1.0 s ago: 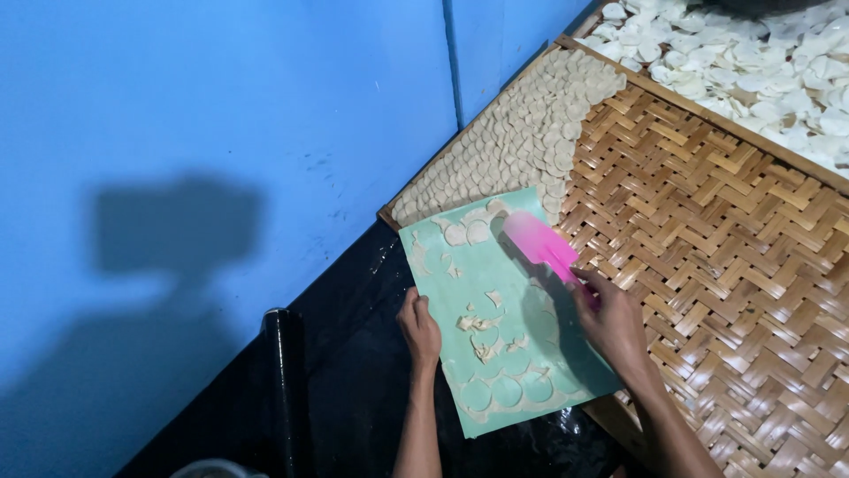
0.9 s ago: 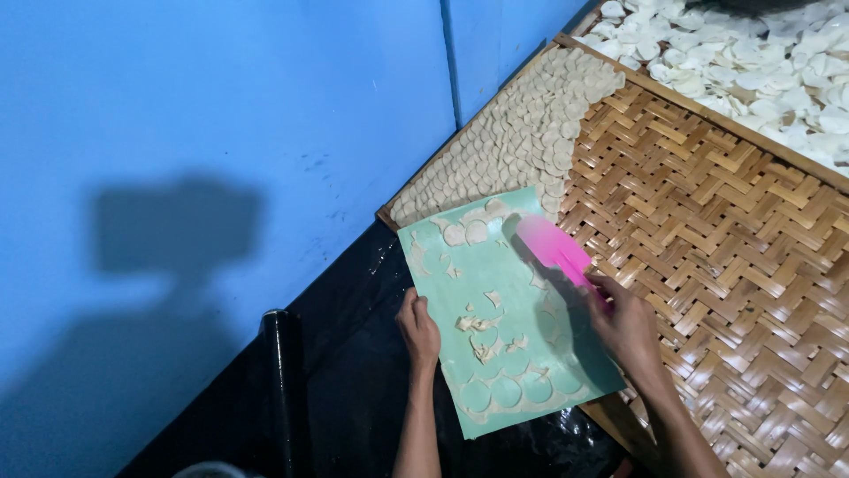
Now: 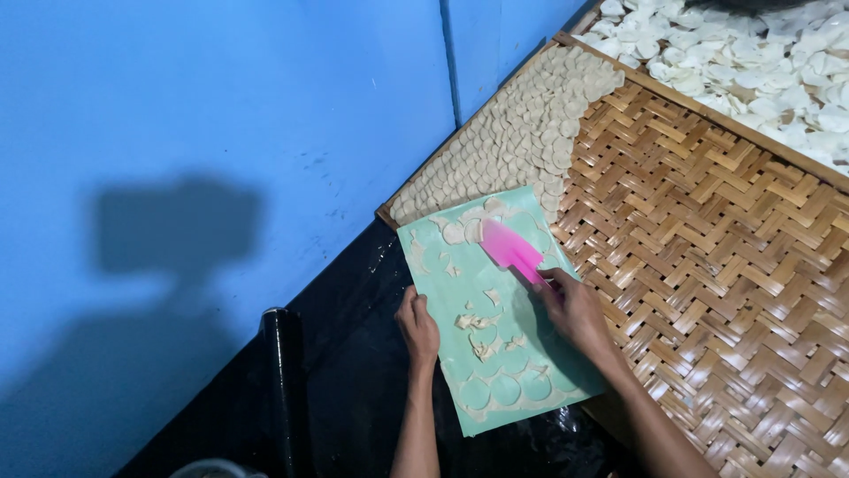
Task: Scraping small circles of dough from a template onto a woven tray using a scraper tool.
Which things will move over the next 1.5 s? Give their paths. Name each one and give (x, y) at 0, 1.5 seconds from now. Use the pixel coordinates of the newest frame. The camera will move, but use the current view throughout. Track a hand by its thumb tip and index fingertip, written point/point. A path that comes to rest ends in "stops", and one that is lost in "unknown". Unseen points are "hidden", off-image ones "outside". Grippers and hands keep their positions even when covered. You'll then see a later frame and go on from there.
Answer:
pink plastic scraper: (515, 252) (620, 149)
right hand: (538, 285)/(542, 276) (634, 186)/(643, 168)

